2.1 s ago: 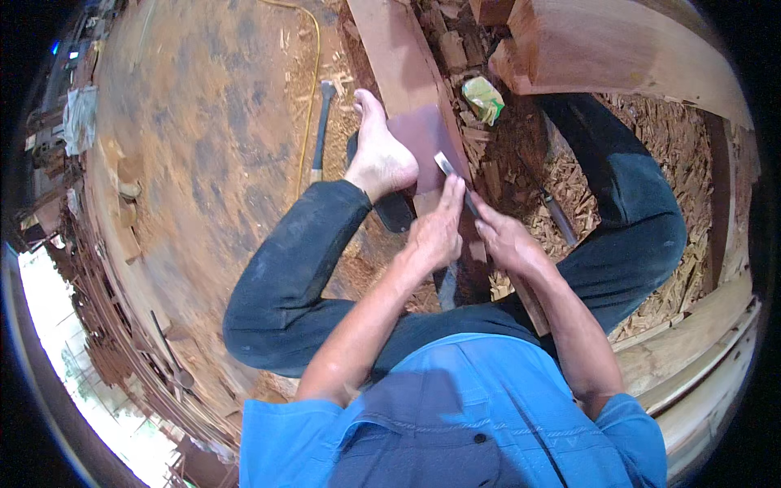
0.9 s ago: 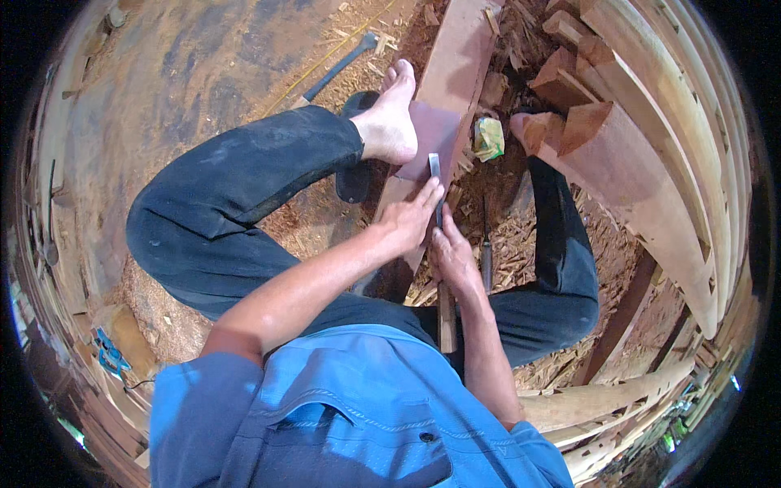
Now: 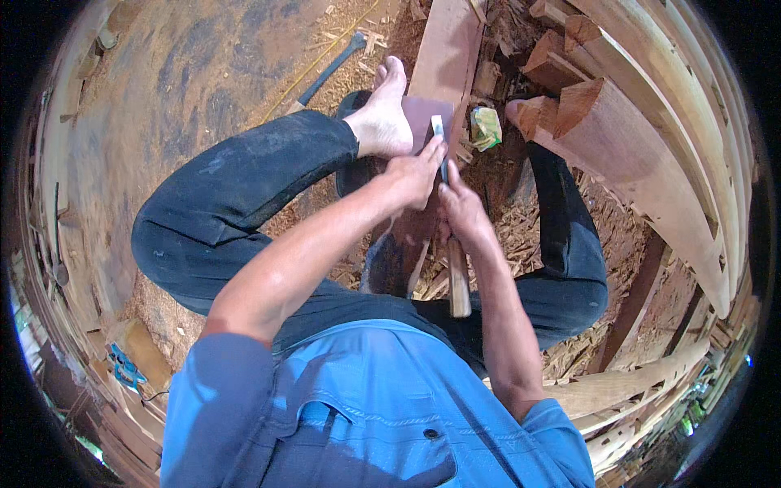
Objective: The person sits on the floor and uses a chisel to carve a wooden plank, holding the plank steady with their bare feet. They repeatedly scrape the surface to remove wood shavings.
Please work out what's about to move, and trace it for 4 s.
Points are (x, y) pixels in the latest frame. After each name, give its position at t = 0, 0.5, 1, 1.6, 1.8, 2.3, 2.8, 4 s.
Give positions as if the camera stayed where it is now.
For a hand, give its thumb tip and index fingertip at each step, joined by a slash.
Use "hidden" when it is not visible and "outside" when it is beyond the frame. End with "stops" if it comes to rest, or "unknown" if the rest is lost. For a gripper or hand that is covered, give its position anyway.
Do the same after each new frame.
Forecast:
chisel with wooden handle: (449, 207) (435, 216) (434, 226) (433, 200) (433, 232) (430, 200) (428, 209) (430, 225)
left hand: (420, 192)/(438, 146) (413, 193)/(430, 150) (398, 223)/(427, 173) (402, 175)/(433, 136) (396, 214)/(429, 169) (400, 182)/(431, 133) (397, 186)/(433, 140) (397, 203)/(428, 157)
right hand: (440, 192)/(449, 169) (439, 203)/(438, 187) (441, 227)/(437, 204) (442, 192)/(437, 175) (441, 229)/(437, 209) (441, 195)/(437, 174) (438, 201)/(435, 180) (441, 216)/(434, 196)

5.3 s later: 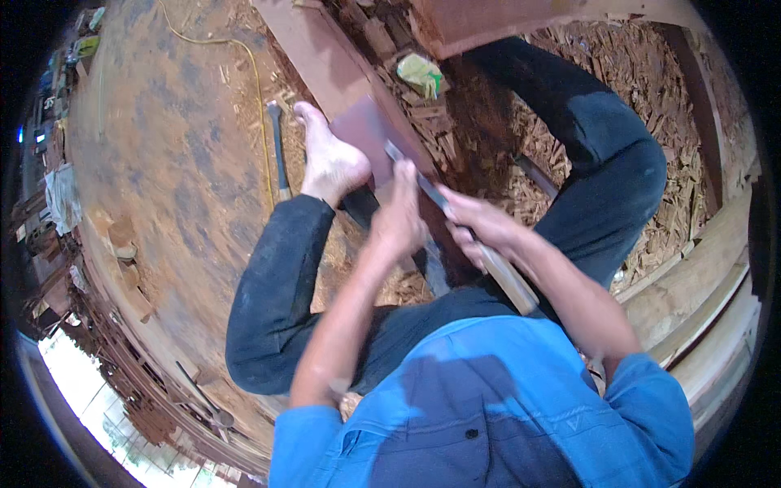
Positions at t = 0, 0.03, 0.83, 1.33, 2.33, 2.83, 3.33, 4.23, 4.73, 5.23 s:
chisel with wooden handle: (451, 217) (445, 204) (442, 196) (441, 193) (446, 198) (435, 182) (455, 212) (439, 186) (416, 162) (431, 181)
left hand: (414, 219)/(404, 163) (407, 208)/(396, 153) (407, 202)/(392, 146) (407, 205)/(391, 146) (412, 200)/(397, 145) (407, 194)/(387, 136) (418, 216)/(398, 157) (400, 186)/(384, 135) (379, 161)/(361, 114) (393, 181)/(375, 131)
right hand: (444, 205)/(433, 185) (437, 197)/(427, 178) (439, 195)/(430, 176) (438, 189)/(428, 171) (444, 193)/(433, 174) (432, 184)/(424, 166) (447, 204)/(437, 184) (427, 180)/(418, 163) (403, 156)/(397, 141) (415, 174)/(409, 156)

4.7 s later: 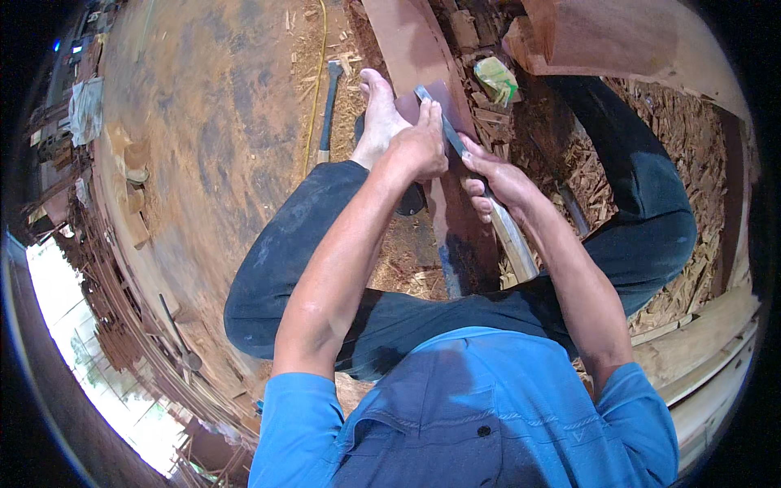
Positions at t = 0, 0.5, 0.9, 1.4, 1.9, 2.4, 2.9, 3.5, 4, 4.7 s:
chisel with wooden handle: (473, 171) (483, 194) (488, 198) (475, 171) (483, 194) (482, 197) (477, 170) (485, 188) (477, 175) (481, 167)
left hand: (436, 158)/(430, 106) (445, 182)/(440, 127) (447, 183)/(447, 127) (438, 169)/(433, 111) (441, 183)/(440, 126) (446, 180)/(444, 122) (442, 163)/(439, 110) (453, 179)/(449, 124) (445, 170)/(440, 112) (445, 166)/(441, 110)
right hand: (467, 162)/(460, 144) (474, 184)/(468, 163) (476, 186)/(471, 164) (466, 166)/(462, 145) (473, 182)/(468, 160) (477, 184)/(471, 164) (472, 166)/(468, 148) (482, 180)/(474, 159) (472, 168)/(465, 150) (474, 165)/(468, 145)

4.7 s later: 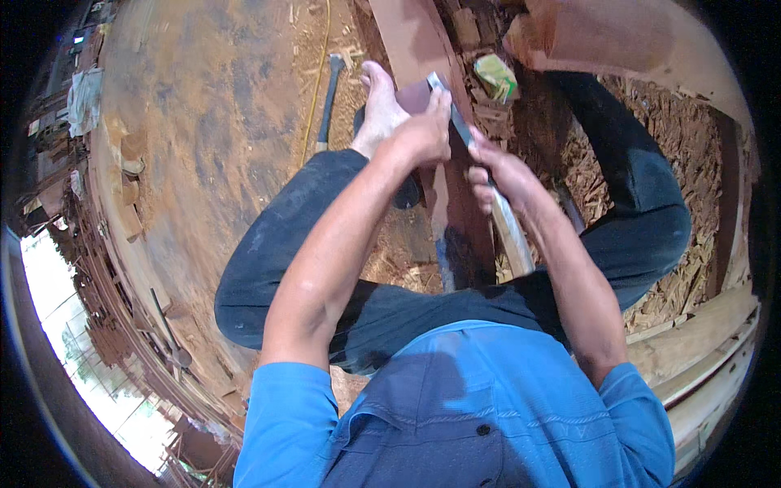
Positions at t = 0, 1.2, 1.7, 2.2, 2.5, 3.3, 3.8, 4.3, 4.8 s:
chisel with wooden handle: (480, 160) (480, 192) (476, 181) (474, 164) (475, 163) (471, 160) (485, 187) (504, 213) (453, 204)
left hand: (445, 158)/(442, 103) (440, 171)/(442, 114) (439, 165)/(439, 108) (439, 157)/(436, 103) (442, 157)/(435, 100) (437, 147)/(434, 96) (451, 168)/(449, 116) (464, 199)/(466, 145) (401, 193)/(404, 132)
right hand: (473, 157)/(468, 138) (475, 175)/(470, 156) (474, 173)/(469, 153) (470, 160)/(465, 139) (470, 157)/(465, 137) (466, 153)/(462, 134) (480, 175)/(473, 154) (499, 207)/(493, 182) (473, 238)/(471, 179)

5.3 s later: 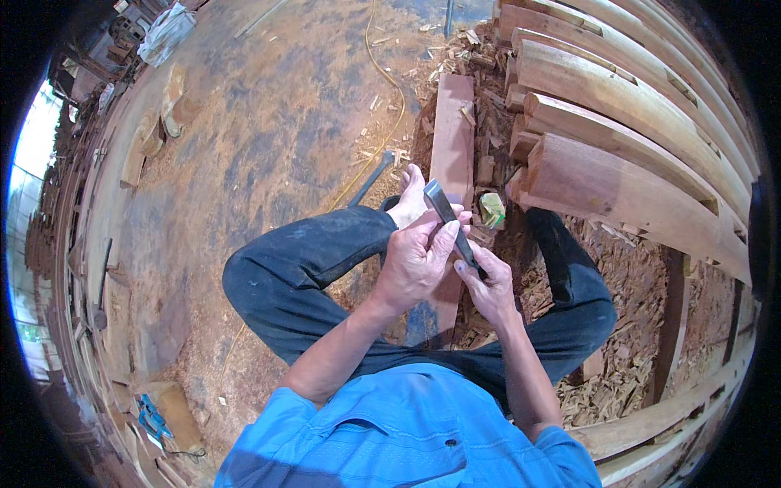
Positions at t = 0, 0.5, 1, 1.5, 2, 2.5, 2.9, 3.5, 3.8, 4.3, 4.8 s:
chisel with wooden handle: (461, 242) (461, 258) (550, 212) (580, 249) (584, 250) (569, 250) (546, 254) (499, 267) (494, 267) (496, 258) (495, 260)
left hand: (453, 226)/(461, 209) (458, 250)/(467, 235) (573, 197)/(575, 197) (604, 240)/(608, 238) (595, 253)/(597, 248) (591, 241)/(590, 241) (556, 233)/(561, 221) (490, 258)/(495, 240) (493, 256)/(496, 239) (502, 240)/(503, 226) (491, 231)/(495, 216)
right hand: (459, 266)/(461, 240) (448, 270)/(451, 248) (509, 235)/(526, 218) (551, 252)/(562, 241) (543, 257)/(552, 246) (537, 259)/(550, 249) (523, 265)/(535, 255) (488, 274)/(492, 261) (481, 276)/(483, 265) (480, 276)/(483, 267) (485, 275)/(491, 266)

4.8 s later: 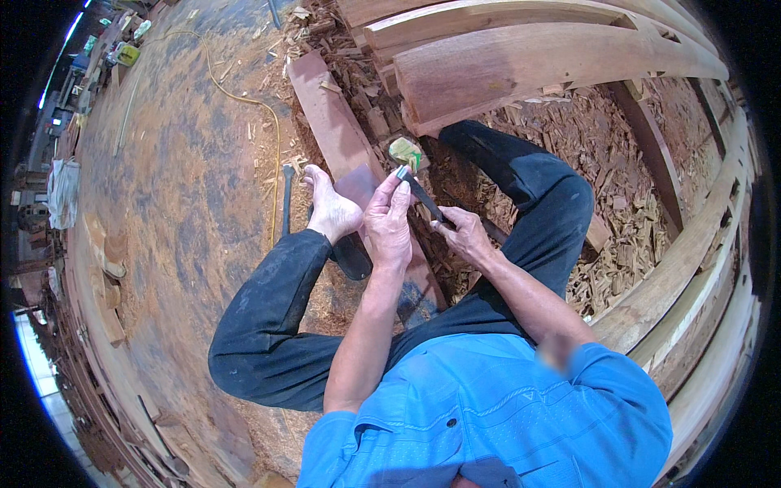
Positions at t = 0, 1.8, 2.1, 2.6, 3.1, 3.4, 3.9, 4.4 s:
chisel with wooden handle: (431, 206) (421, 210) (420, 209) (421, 216) (422, 211) (413, 197) (425, 206) (426, 209)
left hand: (405, 186)/(400, 168) (398, 218)/(388, 199) (385, 210)/(374, 184) (401, 226)/(383, 199) (401, 218)/(384, 194) (389, 204)/(373, 183) (399, 222)/(388, 195) (398, 219)/(381, 193)
right hand: (434, 223)/(435, 210) (431, 219)/(425, 203) (428, 219)/(421, 199) (450, 237)/(420, 214) (452, 229)/(421, 208) (442, 213)/(412, 195) (456, 222)/(423, 206) (457, 228)/(423, 206)

